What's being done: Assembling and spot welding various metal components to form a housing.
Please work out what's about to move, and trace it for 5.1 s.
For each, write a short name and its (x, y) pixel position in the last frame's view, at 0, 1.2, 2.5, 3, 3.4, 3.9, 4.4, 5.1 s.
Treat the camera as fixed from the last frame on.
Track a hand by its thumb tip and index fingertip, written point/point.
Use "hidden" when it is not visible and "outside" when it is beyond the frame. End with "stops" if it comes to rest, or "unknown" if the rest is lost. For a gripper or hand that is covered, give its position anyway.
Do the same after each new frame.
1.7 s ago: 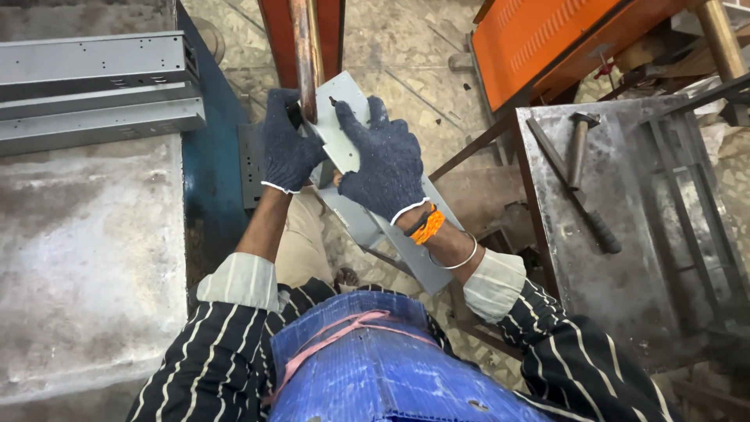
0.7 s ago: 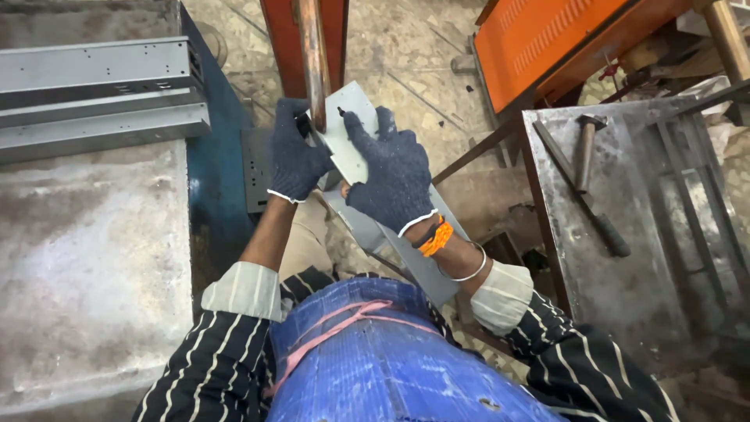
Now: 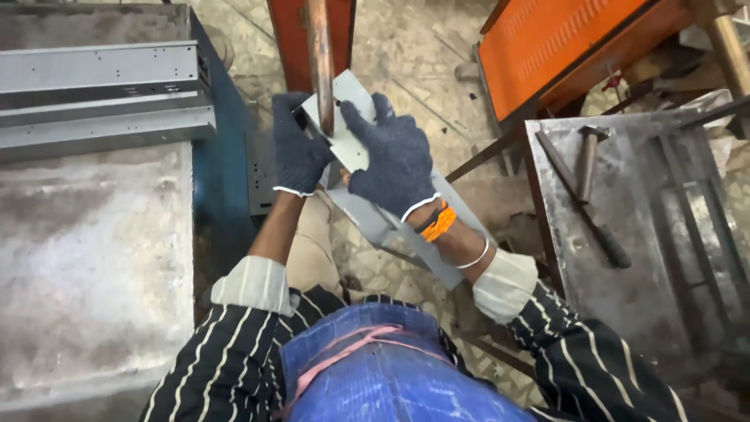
grey sheet-metal housing frame: (377, 199) (403, 169) (385, 197) (395, 181) (399, 180) (390, 191) (375, 215) (371, 233)
small flat metal strip: (305, 121) (332, 160) (322, 150) (322, 151) (324, 152) (322, 153) (315, 159) (277, 191)
left hand: (350, 134)/(307, 100) (357, 168)/(310, 138) (347, 162)/(311, 118) (345, 157)/(305, 124) (350, 162)/(305, 128) (347, 162)/(309, 121) (338, 177)/(309, 128) (276, 207)/(279, 211)
right hand: (349, 172)/(342, 104) (386, 180)/(346, 127) (360, 185)/(347, 119) (363, 178)/(341, 119) (369, 183)/(342, 119) (363, 184)/(343, 118) (352, 202)/(346, 130) (351, 238)/(341, 166)

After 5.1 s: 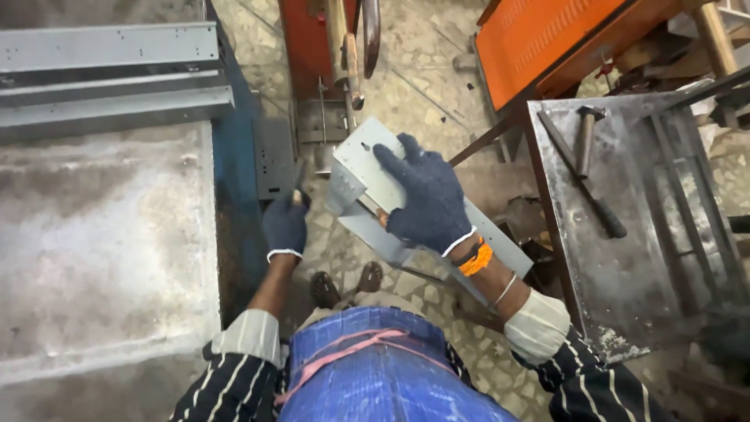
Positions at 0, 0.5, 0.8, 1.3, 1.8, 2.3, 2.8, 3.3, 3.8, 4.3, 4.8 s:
grey sheet-metal housing frame: (404, 211) (397, 198) (396, 207) (311, 213) (392, 219) (332, 233) (317, 276) (321, 249) (313, 182) (306, 159) (303, 170)
small flat metal strip: (300, 178) (281, 143) (303, 143) (420, 157) (386, 166) (354, 173) (322, 181) (278, 162) (282, 82) (275, 62) (278, 71)
left hand: (299, 193)/(301, 197) (277, 159)/(284, 179) (304, 162)/(311, 175) (412, 184)/(402, 193) (253, 185)/(258, 172) (194, 195)/(210, 187) (309, 194)/(319, 212) (272, 179)/(287, 197) (279, 103)/(294, 121) (267, 81)/(283, 95) (268, 89)/(287, 106)
right hand: (384, 216)/(378, 148) (473, 208)/(480, 123) (520, 167)/(529, 112) (395, 224)/(399, 215) (398, 225)/(405, 207) (425, 223)/(435, 214) (413, 230)/(404, 212) (397, 206)/(395, 153) (351, 152)/(376, 78) (340, 138)/(362, 60) (345, 138)/(363, 65)

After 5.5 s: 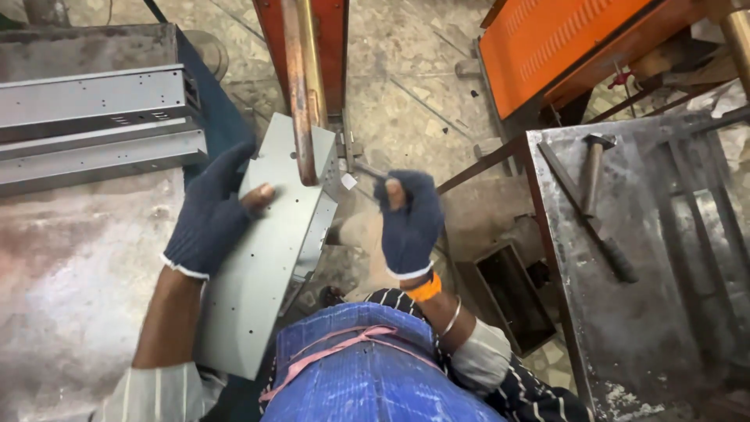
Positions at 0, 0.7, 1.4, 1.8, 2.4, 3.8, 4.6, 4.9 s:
grey sheet-metal housing frame: (267, 240) (282, 237) (285, 236) (286, 232) (284, 234) (293, 245) stops
small flat metal strip: (371, 173) (360, 142) (348, 134) hidden hidden (352, 175) stops
left hand: (271, 191)/(248, 144) (292, 178)/(276, 140) (294, 178)/(279, 137) (296, 173)/(278, 137) (294, 175)/(283, 141) (298, 189)/(287, 157) (301, 188)/(286, 150) (301, 187)/(286, 149)
right hand: (385, 183)/(384, 183) (371, 154)/(371, 136) (336, 173)/(340, 120) (324, 167)/(344, 121) (321, 173)/(345, 125) (352, 148)/(342, 134) (359, 149)/(347, 135) (366, 153)/(350, 134)

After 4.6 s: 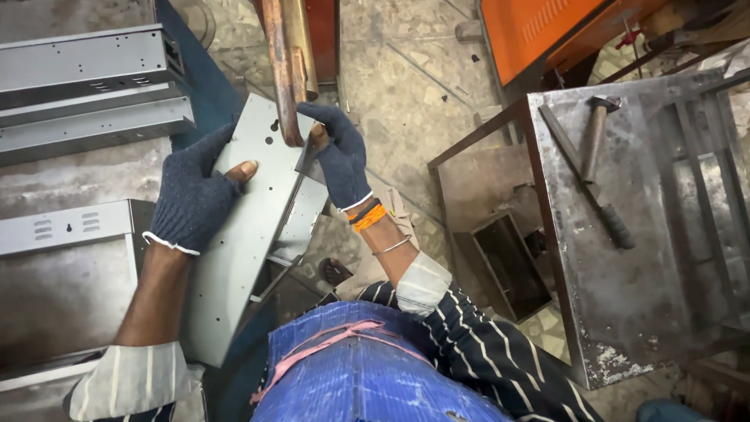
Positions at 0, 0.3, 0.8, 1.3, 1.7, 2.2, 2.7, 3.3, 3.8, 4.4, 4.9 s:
grey sheet-metal housing frame: (248, 229) (248, 225) (250, 227) (245, 227) (242, 218) (227, 214) (183, 221) (203, 259) (231, 306) (352, 314) (510, 297)
small flat metal strip: (309, 152) (309, 151) (310, 153) (313, 158) (308, 151) (301, 172) (287, 194) (291, 210) (337, 189) (423, 250) (478, 243)
left hand: (253, 168)/(237, 128) (253, 167)/(237, 127) (254, 166)/(241, 126) (254, 171)/(245, 126) (248, 154)/(242, 120) (232, 146)/(219, 119) (231, 135)/(206, 122) (192, 149)/(185, 183) (207, 217)/(220, 232) (426, 268)/(418, 260) (518, 209)/(506, 220)
right hand: (314, 124)/(303, 109) (318, 128)/(304, 108) (286, 164)/(309, 113) (287, 167)/(317, 119) (284, 157)/(309, 105) (279, 188)/(303, 128) (286, 219)/(303, 149) (301, 193)/(299, 159) (358, 210)/(356, 191) (487, 300)/(474, 271) (537, 365)/(573, 358)

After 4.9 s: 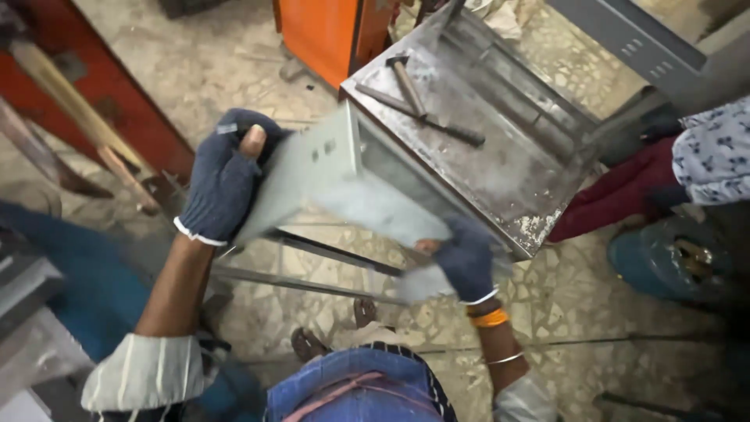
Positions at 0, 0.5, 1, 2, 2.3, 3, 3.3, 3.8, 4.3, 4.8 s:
grey sheet-metal housing frame: (340, 205) (562, 92) (551, 52) (477, 40) (477, 40) (477, 40) (477, 40) hidden hidden hidden
small flat metal strip: (301, 182) (337, 144) (372, 112) (289, 165) (181, 227) hidden hidden hidden (266, 238) (229, 282)
grey sheet-metal housing frame: outside outside outside outside outside outside outside (110, 366) (280, 217) (226, 255)
left hand: (263, 130)/(276, 146) (340, 143)/(351, 156) (388, 104)/(389, 132) (303, 150)/(308, 154) (194, 233)/(191, 241) (78, 394)/(73, 413) (104, 391)/(98, 396) (264, 222)/(253, 228) (281, 216)/(282, 226) (236, 255)/(244, 256)
right hand: (416, 245)/(440, 221) (539, 53)/(580, 51) (514, 7)/outside (398, 20)/(400, 23) (203, 177)/(213, 180) (129, 282)/(161, 273) (172, 282)/(185, 277) (250, 198)/(243, 209) (272, 183)/(248, 185) (200, 205)/(193, 215)

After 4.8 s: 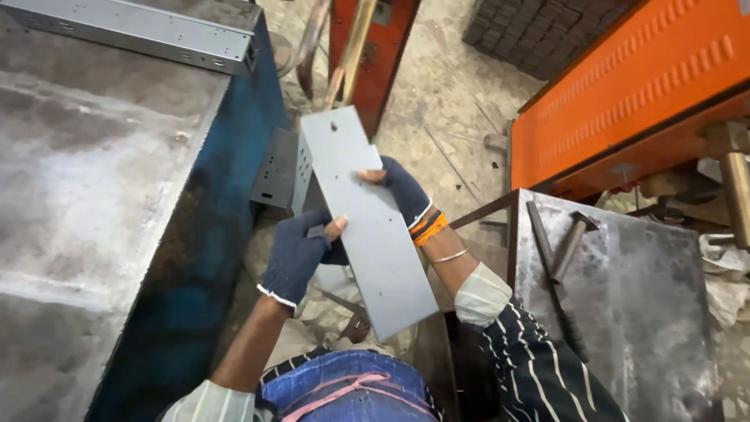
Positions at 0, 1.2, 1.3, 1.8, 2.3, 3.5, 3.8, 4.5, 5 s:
small flat metal strip: (320, 231) (302, 105) (299, 107) (310, 106) (320, 131) (331, 129) stops
grey sheet-metal housing frame: (363, 223) (315, 150) (315, 147) (317, 138) (313, 137) (318, 129) (315, 130) (311, 131) (312, 136)
left hand: (345, 223)/(345, 228) (293, 116)/(292, 88) (303, 112)/(309, 100) (329, 121)/(330, 96) (333, 118)/(331, 95) (341, 117)/(342, 96) (342, 116)/(342, 95) (340, 114)/(342, 93) (337, 119)/(329, 68)
right hand: (363, 173)/(349, 172) (342, 191)/(358, 115) (342, 190)/(358, 115) (329, 178)/(357, 114) (328, 175)/(360, 118) (334, 172)/(365, 116) (332, 171)/(364, 119) (328, 170)/(362, 115) (331, 172)/(358, 115)

